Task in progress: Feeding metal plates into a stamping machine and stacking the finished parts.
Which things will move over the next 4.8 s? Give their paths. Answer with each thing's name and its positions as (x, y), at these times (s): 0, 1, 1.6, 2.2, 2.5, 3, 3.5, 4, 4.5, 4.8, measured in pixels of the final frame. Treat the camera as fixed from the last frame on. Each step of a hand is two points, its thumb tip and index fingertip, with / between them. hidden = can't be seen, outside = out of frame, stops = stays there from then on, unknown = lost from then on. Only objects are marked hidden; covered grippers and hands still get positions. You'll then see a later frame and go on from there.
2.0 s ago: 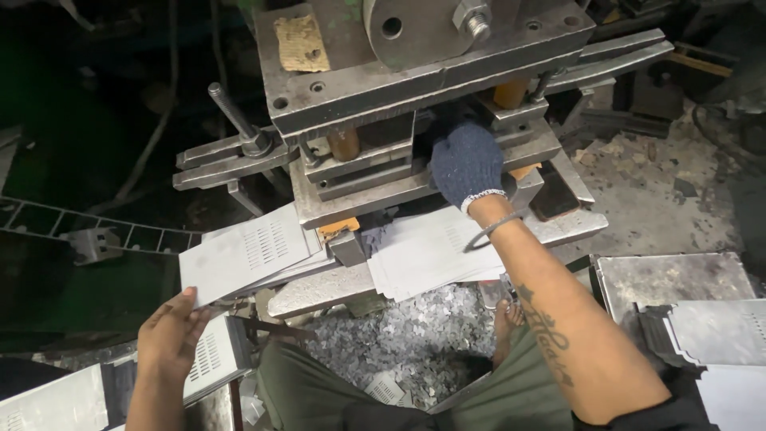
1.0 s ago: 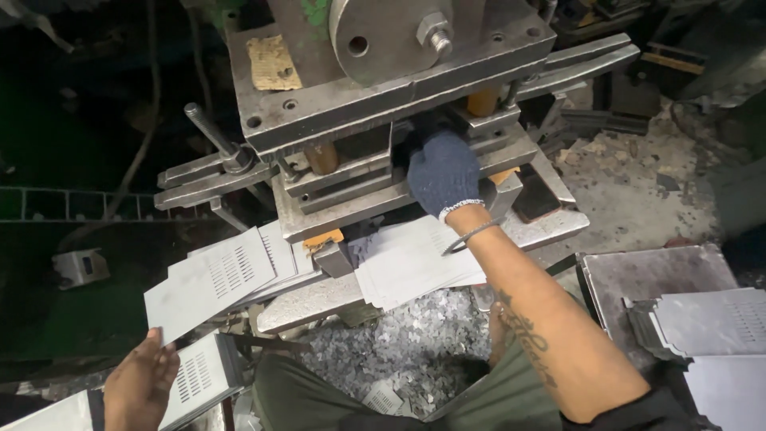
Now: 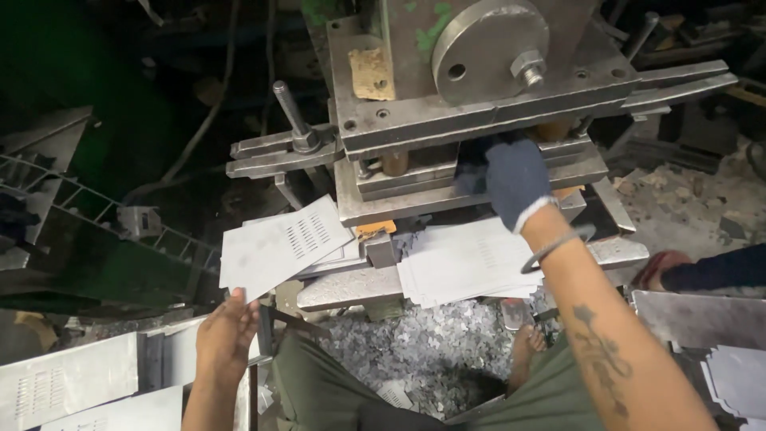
slotted metal plate: (288, 247) (433, 232) hidden hidden hidden hidden (477, 253) (470, 256) stops
slotted metal plate: hidden (285, 250) (285, 250) (294, 245) (295, 242) (275, 274) (333, 257) (489, 135) hidden hidden
slotted metal plate: hidden hidden hidden hidden hidden (261, 239) (261, 239) (261, 239) (261, 239) (274, 248)
left hand: (237, 293)/(246, 295) (337, 257)/(357, 257) (299, 272)/(312, 264) (233, 290)/(240, 291) (252, 291)/(261, 289) (225, 331)/(237, 330) (249, 307)/(266, 303) (388, 209)/(412, 208) (224, 273)/(213, 275) (217, 279)/(226, 289)
right hand: (491, 158)/(490, 166) (495, 282)/(484, 278) (490, 148)/(494, 162) (485, 151)/(492, 164) (485, 152)/(493, 164) (487, 165)/(501, 168) (514, 280)/(498, 280) (471, 163)/(469, 171) (486, 159)/(494, 171) (486, 154)/(492, 165)

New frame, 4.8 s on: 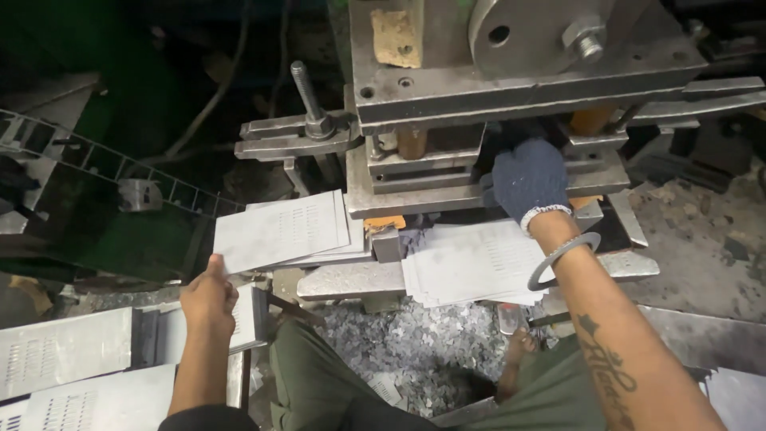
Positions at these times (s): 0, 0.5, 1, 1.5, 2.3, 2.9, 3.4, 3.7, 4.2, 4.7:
slotted metal plate: hidden hidden (498, 246) (481, 256) (481, 256) (481, 256) hidden hidden hidden hidden
slotted metal plate: (281, 232) (245, 252) (284, 252) (514, 162) hidden hidden (486, 253) (483, 260) stops
slotted metal plate: hidden (303, 220) (303, 220) (303, 220) (288, 230) (266, 243) (318, 251) (505, 201) hidden hidden
left hand: (218, 255)/(226, 266) (185, 307)/(192, 304) (208, 309)/(223, 306) (421, 207)/(441, 206) (203, 276)/(230, 276) (208, 295)/(213, 290) (237, 291)/(251, 287) (402, 224)/(419, 221) (342, 275)/(358, 274) (228, 281)/(249, 281)
right hand: (504, 153)/(509, 165) (514, 163)/(522, 168) (527, 288)/(510, 288) (507, 211)/(497, 207) (500, 158)/(507, 167) (510, 160)/(521, 165) (523, 290)/(512, 283) (521, 257)/(511, 261) (519, 147)/(522, 159) (504, 155)/(510, 166)

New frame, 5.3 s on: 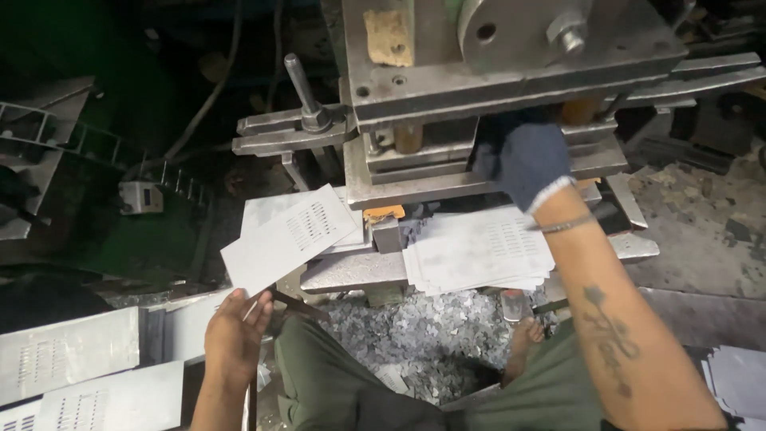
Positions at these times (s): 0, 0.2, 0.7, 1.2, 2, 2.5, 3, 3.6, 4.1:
slotted metal plate: hidden (485, 195) (491, 257) (491, 257) (491, 257) (491, 257) hidden hidden hidden
slotted metal plate: (288, 241) (263, 258) (459, 217) hidden hidden (495, 158) (485, 253) (504, 258) (504, 258)
slotted metal plate: hidden (312, 223) (312, 223) (312, 223) (293, 231) (294, 236) (280, 250) (453, 217) hidden
left hand: (236, 296)/(245, 292) (210, 316)/(224, 311) (357, 250)/(376, 246) (373, 232)/(393, 229) (228, 257)/(236, 259) (231, 286)/(242, 288) (216, 299)/(231, 305) (339, 259)/(354, 262) (368, 266)/(382, 263)
right hand: (504, 160)/(509, 160) (507, 235)/(501, 244) (503, 281)/(492, 286) (493, 145)/(499, 157) (505, 148)/(506, 158) (509, 182)/(501, 181) (519, 279)/(504, 281) (492, 298)/(475, 288) (497, 143)/(501, 157)

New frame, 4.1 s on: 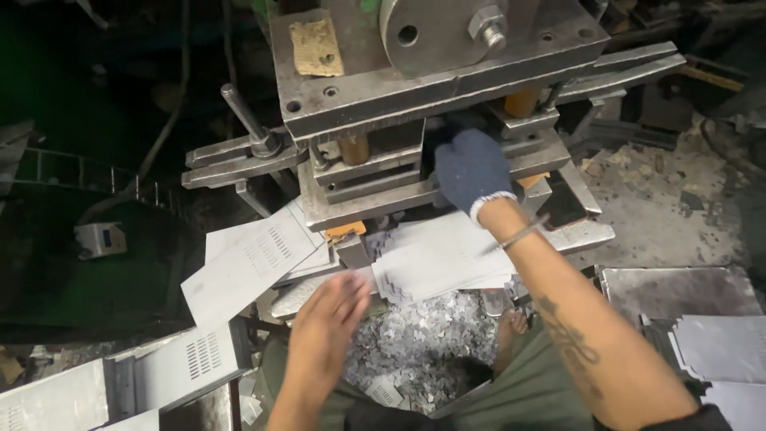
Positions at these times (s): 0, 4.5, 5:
slotted metal plate: (249, 267) (249, 267) (260, 282)
left hand: (332, 282)/(348, 276) (193, 405)/(235, 378) (192, 345)/(200, 340)

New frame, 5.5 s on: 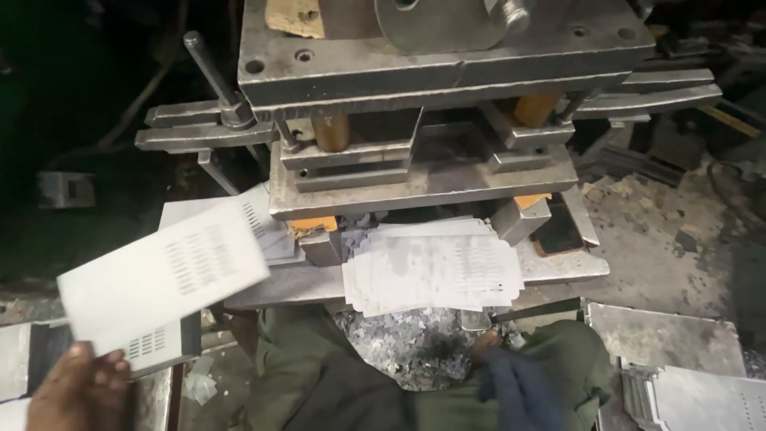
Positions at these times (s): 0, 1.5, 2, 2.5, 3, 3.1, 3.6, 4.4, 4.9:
slotted metal plate: (164, 275) hidden hidden (431, 248) (415, 256) (415, 256) (415, 256) (415, 256) hidden
slotted metal plate: hidden (216, 251) (192, 273) (165, 296) (447, 196) (454, 165) hidden hidden (447, 246)
slotted metal plate: hidden hidden hidden (232, 217) (232, 217) (232, 217) (232, 217) (219, 239) (211, 262)
left hand: (82, 344)/(100, 341) (156, 305)/(168, 309) (124, 333)/(128, 337) (111, 339)/(115, 342) (346, 221)/(366, 220) (348, 203)/(378, 204) (212, 319)/(241, 314) (155, 313)/(169, 309) (129, 329)/(146, 325)
right hand: (487, 406)/(481, 394) (451, 151)/(458, 158) (458, 163)/(462, 168) (468, 309)/(453, 307) (441, 288)/(432, 288) (443, 243)/(433, 235) (449, 152)/(455, 166) (446, 163)/(457, 167) (478, 291)/(457, 298)

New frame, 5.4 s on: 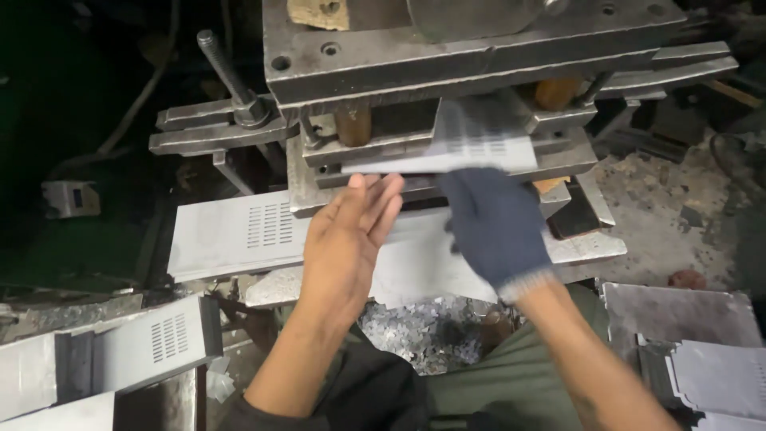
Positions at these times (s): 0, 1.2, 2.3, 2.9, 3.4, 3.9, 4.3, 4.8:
slotted metal plate: (449, 146) hidden (435, 253) (435, 253) (435, 253) (435, 253) hidden hidden
slotted metal plate: (239, 235) (230, 233) (360, 252) hidden hidden hidden (450, 249) (424, 255)
slotted metal plate: hidden hidden (219, 231) (219, 231) (219, 231) (211, 233) (172, 263) (479, 140)
left hand: (351, 183)/(380, 190) (151, 267)/(156, 269) (229, 303)/(245, 284) (280, 242)/(301, 230) (164, 257)/(139, 262) (138, 266)/(142, 271) (61, 316)/(88, 320) (334, 198)/(362, 192)
right hand: (446, 182)/(443, 184) (458, 138)/(462, 147) (473, 295)/(461, 306) (455, 138)/(466, 152) (448, 145)/(457, 153) (458, 146)/(450, 151) (485, 288)/(468, 288) (453, 199)/(455, 178)

